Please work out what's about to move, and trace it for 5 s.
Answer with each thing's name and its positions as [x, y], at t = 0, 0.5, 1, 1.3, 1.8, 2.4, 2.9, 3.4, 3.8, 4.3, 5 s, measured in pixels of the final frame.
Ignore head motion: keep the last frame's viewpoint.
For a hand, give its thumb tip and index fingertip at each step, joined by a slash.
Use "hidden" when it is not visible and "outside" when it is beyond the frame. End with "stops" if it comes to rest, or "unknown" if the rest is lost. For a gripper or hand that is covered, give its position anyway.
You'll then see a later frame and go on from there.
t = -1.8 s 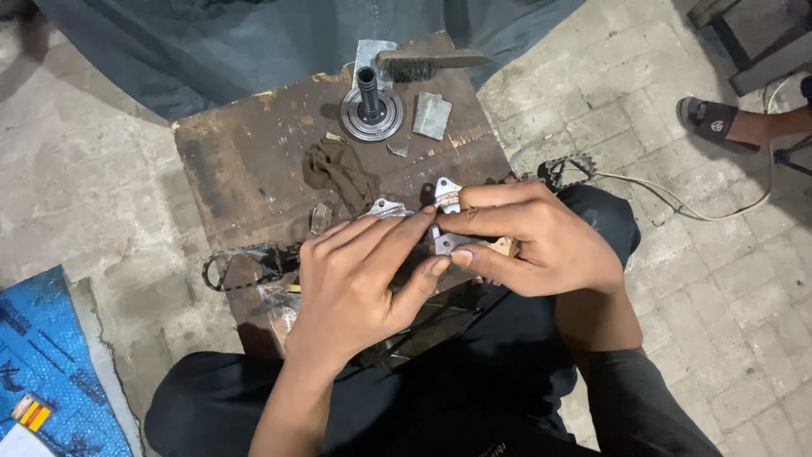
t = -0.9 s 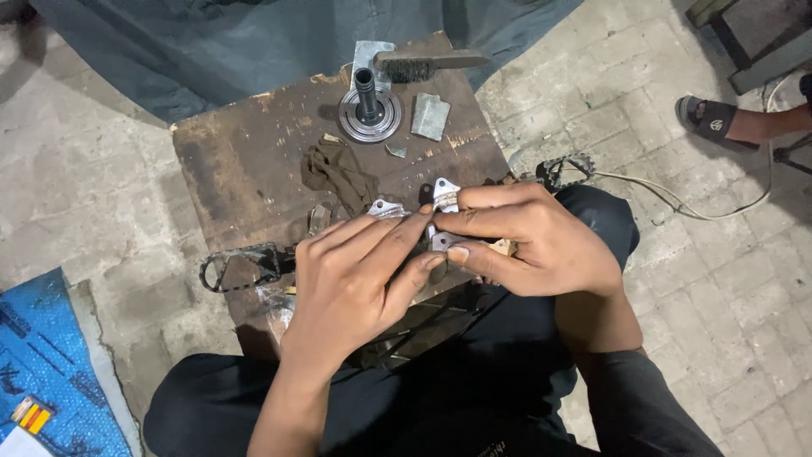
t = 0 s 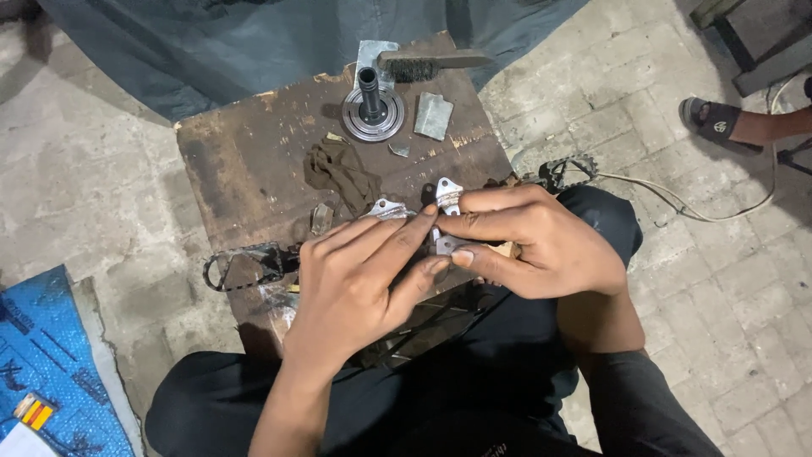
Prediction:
left hand: [445, 255]/[429, 209] [441, 249]/[429, 208] [438, 251]/[429, 207] [441, 251]/[431, 207] [437, 249]/[431, 205] [441, 250]/[427, 206] [443, 255]/[426, 217] [439, 250]/[426, 211] [433, 242]/[424, 214] [444, 266]/[425, 213] [431, 242]/[418, 229]
right hand: [461, 258]/[434, 227] [455, 254]/[427, 223] [454, 255]/[429, 219] [458, 254]/[431, 222] [455, 253]/[434, 223] [456, 252]/[433, 222] [459, 256]/[431, 226] [453, 251]/[429, 224] [452, 247]/[432, 227] [458, 253]/[432, 228] [463, 220]/[460, 222]

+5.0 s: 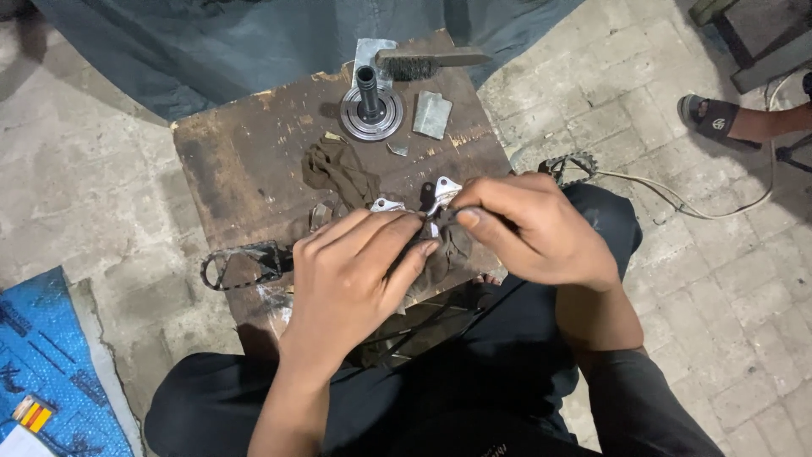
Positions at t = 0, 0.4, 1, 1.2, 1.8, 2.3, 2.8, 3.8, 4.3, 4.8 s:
right hand: [460, 217]/[457, 219] [447, 225]/[452, 221] [445, 230]/[453, 227] [448, 234]/[456, 231] [445, 233]/[453, 230] [443, 229]/[448, 228] [445, 226]/[449, 226] [443, 235]/[451, 232] [446, 233]/[450, 229] [445, 227]/[453, 227]

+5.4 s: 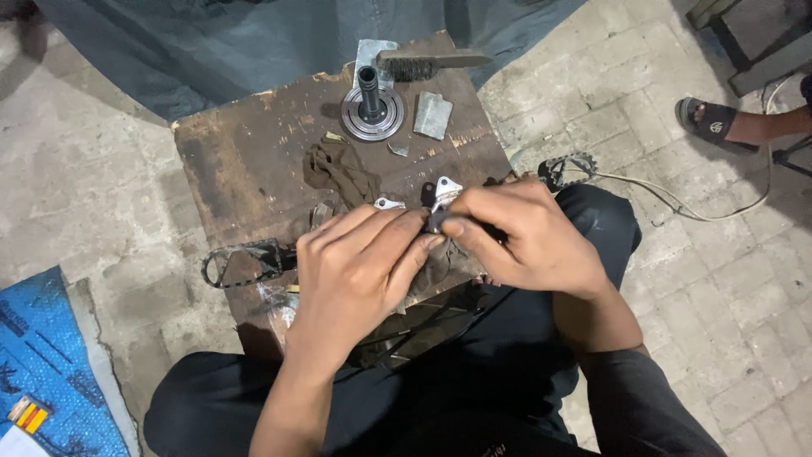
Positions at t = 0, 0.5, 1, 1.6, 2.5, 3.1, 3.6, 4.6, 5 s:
left hand: [430, 232]/[419, 217] [433, 238]/[424, 221] [429, 244]/[425, 217] [427, 246]/[424, 222] [426, 247]/[423, 222] [445, 259]/[426, 223] [443, 255]/[425, 221] stops
right hand: [448, 228]/[456, 229] [461, 232]/[460, 240] [452, 261]/[464, 249] [453, 259]/[466, 244] [452, 262]/[467, 246] [452, 252]/[458, 245] [455, 255]/[447, 242] stops

